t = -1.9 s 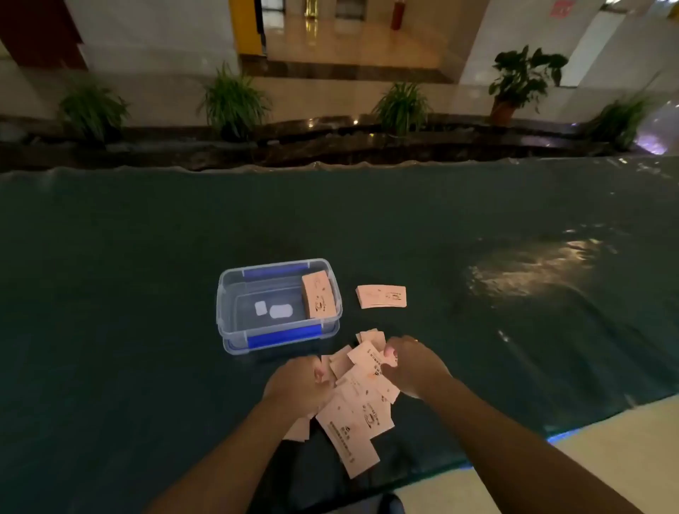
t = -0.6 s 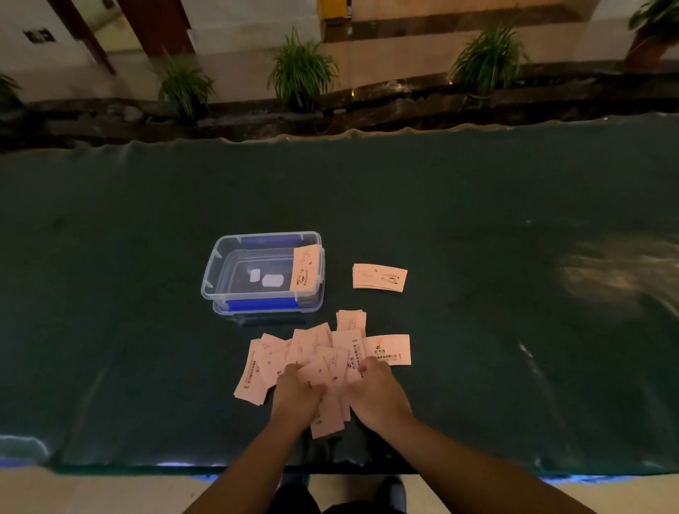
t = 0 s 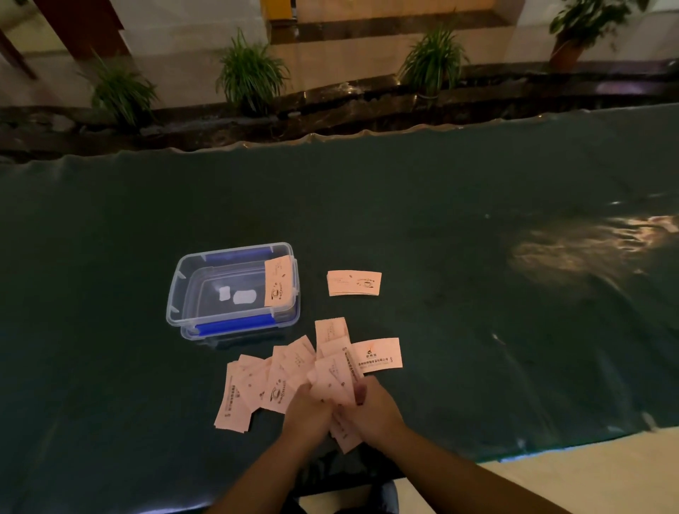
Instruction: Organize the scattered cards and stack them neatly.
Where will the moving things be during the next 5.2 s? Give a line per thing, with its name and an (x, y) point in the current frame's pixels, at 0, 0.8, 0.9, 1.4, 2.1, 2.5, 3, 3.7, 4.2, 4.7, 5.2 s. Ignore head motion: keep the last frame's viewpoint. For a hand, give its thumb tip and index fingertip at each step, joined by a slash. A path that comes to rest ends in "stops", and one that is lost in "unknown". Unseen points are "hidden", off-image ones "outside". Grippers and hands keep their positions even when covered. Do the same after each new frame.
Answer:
large bunch of pink cards: (334, 384) (380, 385) (379, 388) (368, 386) (381, 364) (372, 365) (374, 370) (373, 384) (373, 380) (370, 345) (356, 346)
left hand: (332, 394)/(328, 391) (342, 375)/(359, 346) (346, 381)/(363, 351) (362, 386)/(365, 366) (379, 381)/(372, 367) (366, 374)/(365, 357) (360, 380)/(353, 363) (361, 390)/(356, 376) (358, 376)/(357, 359) (336, 363)/(327, 340) (347, 359)/(346, 344)
right hand: (336, 399)/(345, 389) (399, 396)/(395, 387) (396, 395)/(389, 382) (374, 380)/(378, 360) (387, 362)/(382, 355) (370, 372)/(391, 323) (392, 361)/(378, 354) (401, 376)/(363, 357) (392, 370)/(368, 355) (370, 347)/(373, 337) (362, 343)/(365, 336)

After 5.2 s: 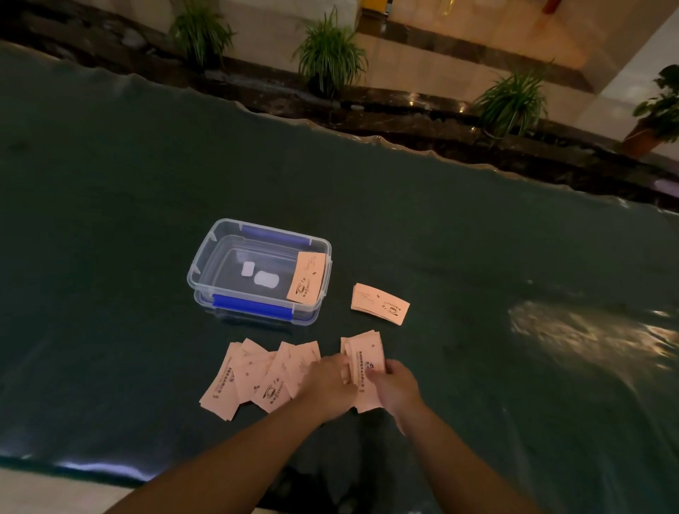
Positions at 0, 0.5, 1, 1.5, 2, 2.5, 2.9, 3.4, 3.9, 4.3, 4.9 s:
large bunch of pink cards: (364, 370) (379, 384) (381, 399) (370, 414) (332, 403) (319, 419) (336, 397) (314, 383) (326, 400) (306, 389) (300, 379)
left hand: (352, 381)/(354, 364) (369, 408)/(378, 385) (358, 408)/(358, 382) (318, 418)/(312, 373) (306, 417)/(312, 373) (301, 420)/(303, 374) (296, 408)/(293, 376) (302, 415)/(311, 375) (284, 394)/(289, 366) (275, 406)/(279, 372) (260, 392)/(261, 347)
right hand: (371, 370)/(375, 362) (379, 395)/(385, 382) (382, 409)/(387, 393) (378, 431)/(371, 406) (364, 411)/(335, 384) (343, 422)/(325, 398) (338, 415)/(342, 395) (317, 393)/(325, 374) (326, 404)/(329, 392) (311, 395)/(310, 385) (302, 387)/(305, 369)

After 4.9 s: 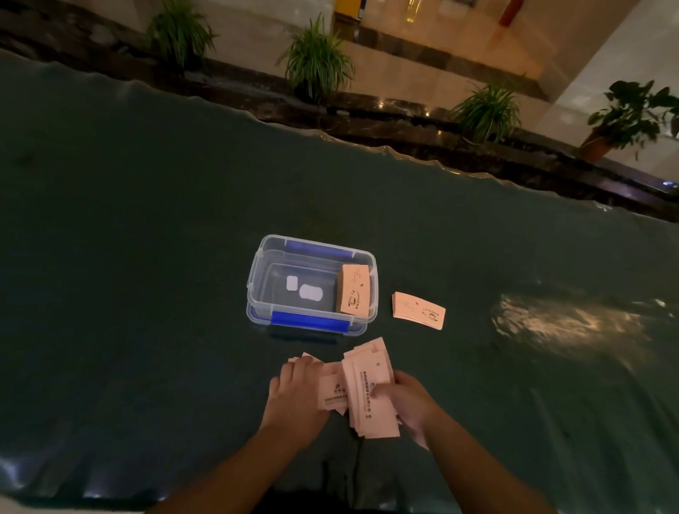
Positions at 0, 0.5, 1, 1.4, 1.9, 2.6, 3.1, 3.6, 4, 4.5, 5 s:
large bunch of pink cards: (367, 389) (341, 393) (334, 396) (339, 392) (337, 394) (337, 400) (337, 394) (354, 397) (417, 388) (461, 345) (447, 327)
left hand: (327, 405)/(321, 361) (308, 395)/(287, 358) (305, 395)/(276, 367) (308, 399)/(285, 376) (319, 400)/(313, 378) (325, 388)/(317, 375) (310, 374)/(312, 368) (337, 364)/(360, 384) (424, 376)/(419, 367) (461, 344)/(451, 332) (454, 335)/(420, 316)
right hand: (372, 397)/(369, 379) (355, 406)/(345, 365) (351, 416)/(341, 363) (356, 400)/(353, 371) (345, 384)/(345, 365) (331, 400)/(343, 374) (342, 390)/(346, 374) (360, 386)/(348, 378) (423, 375)/(408, 362) (502, 353)/(473, 346) (463, 332)/(462, 325)

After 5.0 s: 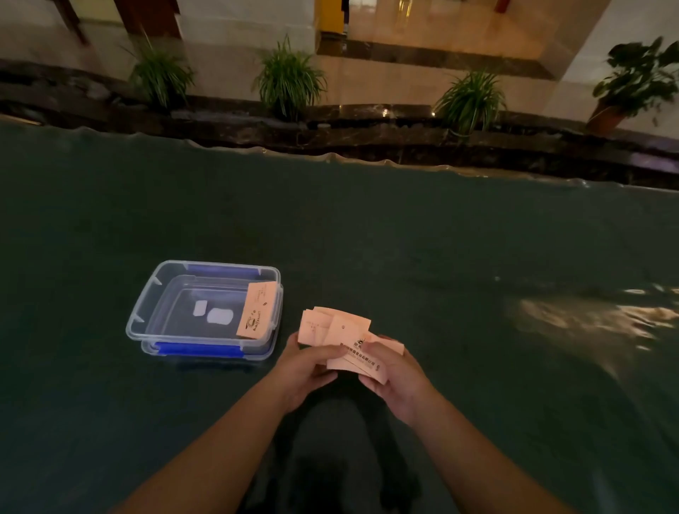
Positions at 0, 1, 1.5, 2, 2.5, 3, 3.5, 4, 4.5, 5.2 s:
large bunch of pink cards: (348, 344) (346, 322) (342, 330) (343, 350) (347, 372) (320, 406) (316, 364) (303, 369) (309, 372) (312, 372)
left hand: (346, 354)/(325, 333) (340, 315)/(311, 315) (332, 316)/(307, 320) (338, 338)/(312, 330) (339, 338)/(345, 341) (324, 414)/(312, 365) (329, 398)/(305, 335) (323, 408)/(301, 339) (327, 411)/(304, 336) (323, 408)/(312, 352)
right hand: (361, 348)/(370, 340) (361, 314)/(369, 317) (353, 320)/(364, 320) (355, 352)/(359, 354) (353, 384)/(338, 378) (327, 437)/(327, 391) (294, 397)/(310, 348) (293, 417)/(317, 337) (296, 415)/(322, 340) (311, 421)/(313, 357)

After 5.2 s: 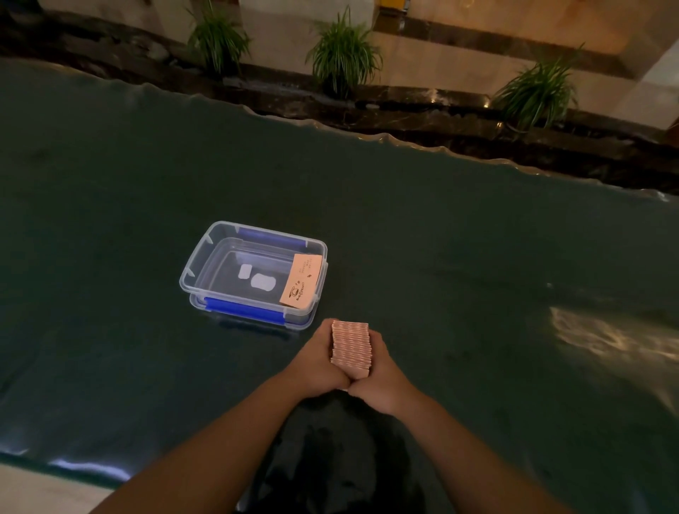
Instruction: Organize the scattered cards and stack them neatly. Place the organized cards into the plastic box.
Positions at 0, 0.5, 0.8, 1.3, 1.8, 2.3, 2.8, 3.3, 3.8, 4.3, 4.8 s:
large bunch of pink cards: (351, 349) (358, 340) (370, 356) (362, 369) (361, 367) (361, 366) (363, 361) (365, 357) (332, 305) (260, 257) (262, 263)
left hand: (359, 384)/(352, 329) (365, 375)/(364, 333) (356, 387)/(349, 336) (349, 402)/(336, 334) (350, 398)/(337, 329) (351, 391)/(338, 333) (353, 385)/(341, 333) (353, 386)/(345, 333) (324, 314)/(321, 282) (251, 248)/(261, 248) (257, 249)/(264, 253)
right hand: (345, 395)/(353, 334) (359, 379)/(377, 339) (376, 391)/(393, 343) (370, 397)/(401, 338) (371, 396)/(398, 339) (366, 391)/(393, 342) (369, 387)/(394, 344) (365, 391)/(390, 346) (324, 341)/(331, 315) (262, 266)/(271, 254) (261, 260)/(272, 253)

